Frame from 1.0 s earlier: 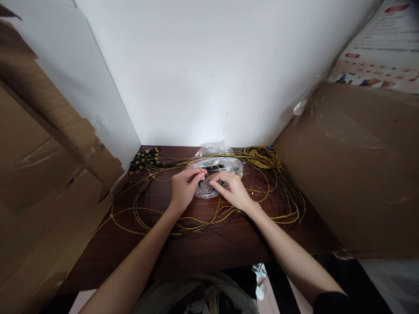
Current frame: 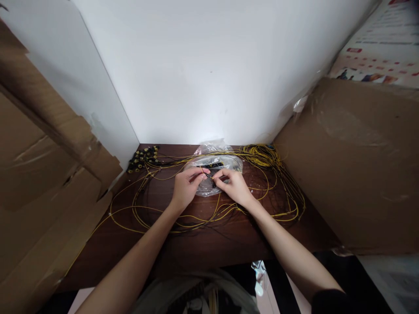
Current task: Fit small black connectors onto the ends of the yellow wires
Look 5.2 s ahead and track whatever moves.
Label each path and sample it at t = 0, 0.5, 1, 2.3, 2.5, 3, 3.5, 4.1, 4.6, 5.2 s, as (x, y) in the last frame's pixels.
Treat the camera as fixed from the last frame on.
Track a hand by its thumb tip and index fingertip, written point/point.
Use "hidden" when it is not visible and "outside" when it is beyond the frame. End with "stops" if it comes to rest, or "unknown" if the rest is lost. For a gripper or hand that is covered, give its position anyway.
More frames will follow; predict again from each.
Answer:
small black connector: (207, 174) (207, 173) (205, 173) (199, 168) (198, 167) (197, 166) (195, 166) (199, 168) (201, 170) (201, 171)
left hand: (206, 175)/(209, 172) (206, 174)/(208, 171) (206, 173)/(207, 169) (201, 170)/(197, 161) (200, 169)/(195, 160) (200, 169)/(192, 159) (197, 167)/(193, 162) (202, 171)/(201, 168) (203, 174)/(203, 168) (204, 175)/(205, 169)
right hand: (217, 180)/(212, 180) (217, 180)/(214, 181) (211, 179)/(211, 182) (210, 180)/(215, 188) (210, 180)/(216, 188) (211, 180)/(215, 186) (214, 176)/(212, 177) (224, 174)/(213, 175) (213, 183)/(202, 178) (212, 178)/(206, 175)

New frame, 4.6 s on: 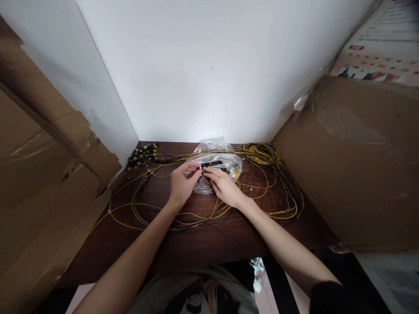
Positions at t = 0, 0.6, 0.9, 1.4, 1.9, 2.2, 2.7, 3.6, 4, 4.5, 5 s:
small black connector: (200, 168) (200, 169) (202, 169) (204, 170) (206, 172) (206, 173) (207, 175) (204, 174) (202, 174) (200, 173) (199, 176)
left hand: (203, 172)/(202, 166) (203, 173)/(204, 167) (204, 173)/(206, 167) (207, 175)/(206, 169) (210, 176)/(208, 172) (208, 176)/(207, 173) (208, 177)/(209, 174) (207, 178)/(209, 173) (206, 179)/(206, 175) (200, 176)/(206, 171) (198, 178)/(206, 175)
right hand: (213, 181)/(201, 176) (212, 176)/(206, 173) (214, 173)/(206, 171) (213, 169)/(213, 168) (210, 173)/(210, 174) (210, 174)/(210, 176) (210, 176)/(210, 173) (218, 167)/(217, 163) (219, 170)/(212, 169) (220, 169)/(212, 166) (218, 176)/(204, 172)

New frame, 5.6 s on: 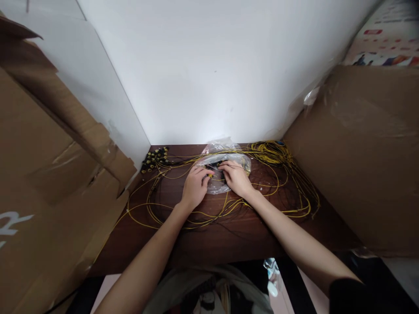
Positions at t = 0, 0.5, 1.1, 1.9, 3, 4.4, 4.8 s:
left hand: (208, 177)/(216, 175) (208, 177)/(214, 174) (213, 176)/(216, 171) (216, 177)/(217, 173) (219, 179)/(220, 173) (166, 154)/(161, 148) (165, 168)/(165, 170)
right hand: (225, 171)/(217, 170) (223, 172)/(218, 172) (219, 173)/(217, 172) (219, 173)/(219, 170) (219, 174)/(215, 170) (268, 146)/(266, 140) (237, 158)/(231, 157)

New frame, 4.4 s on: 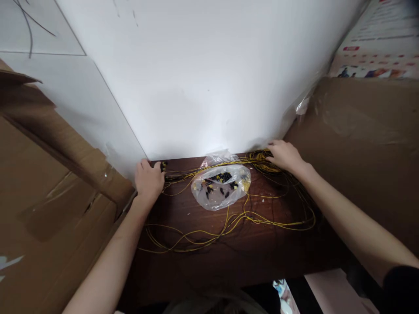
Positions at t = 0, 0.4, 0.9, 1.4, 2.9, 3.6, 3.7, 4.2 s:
yellow and black wire pair: (196, 235) (197, 234) (198, 233) (197, 233) (203, 239) (216, 192) (218, 190) (224, 199)
left hand: (165, 170)/(160, 164) (164, 186)/(164, 187) (162, 190)/(163, 191) (173, 183)/(173, 183) (210, 197)/(211, 207) (217, 210)/(216, 216) stops
right hand: (267, 155)/(264, 149) (236, 173)/(231, 171) (220, 198)/(218, 200) (221, 198)/(216, 199) (218, 193)/(210, 191) (235, 172)/(235, 174) (244, 165)/(244, 167) (246, 167)/(247, 170)

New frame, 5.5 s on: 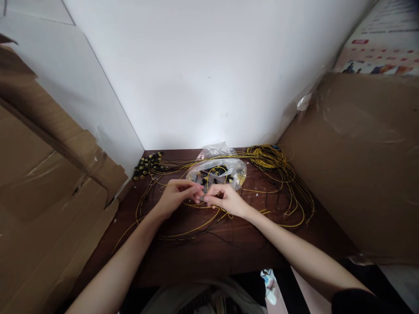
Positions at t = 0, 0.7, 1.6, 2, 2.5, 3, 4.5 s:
yellow and black wire pair: (206, 222) (202, 222) (199, 228) stops
left hand: (200, 188)/(202, 188) (198, 184)/(200, 188) (177, 167)/(180, 169) (187, 174)/(188, 171) (195, 181)/(197, 178) (193, 179)/(194, 176) (206, 189)/(209, 184)
right hand: (205, 200)/(208, 202) (204, 199)/(208, 201) (214, 184)/(212, 185) (220, 179)/(218, 168) (227, 176)/(224, 171) (221, 183)/(216, 180) (211, 183)/(210, 180)

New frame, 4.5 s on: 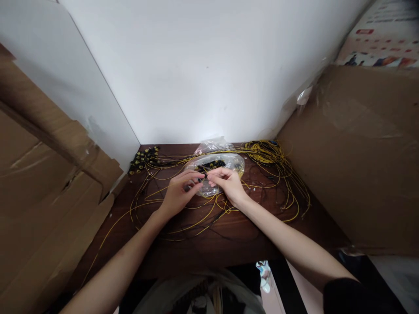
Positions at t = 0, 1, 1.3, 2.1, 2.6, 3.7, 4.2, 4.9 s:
left hand: (203, 184)/(206, 178) (199, 178)/(197, 176) (199, 177)/(197, 176) (202, 184)/(201, 184) stops
right hand: (208, 177)/(207, 175) (210, 176)/(210, 178) (212, 176)/(213, 180) (212, 181)/(214, 185) (208, 179)/(208, 180) (211, 181)/(212, 185) stops

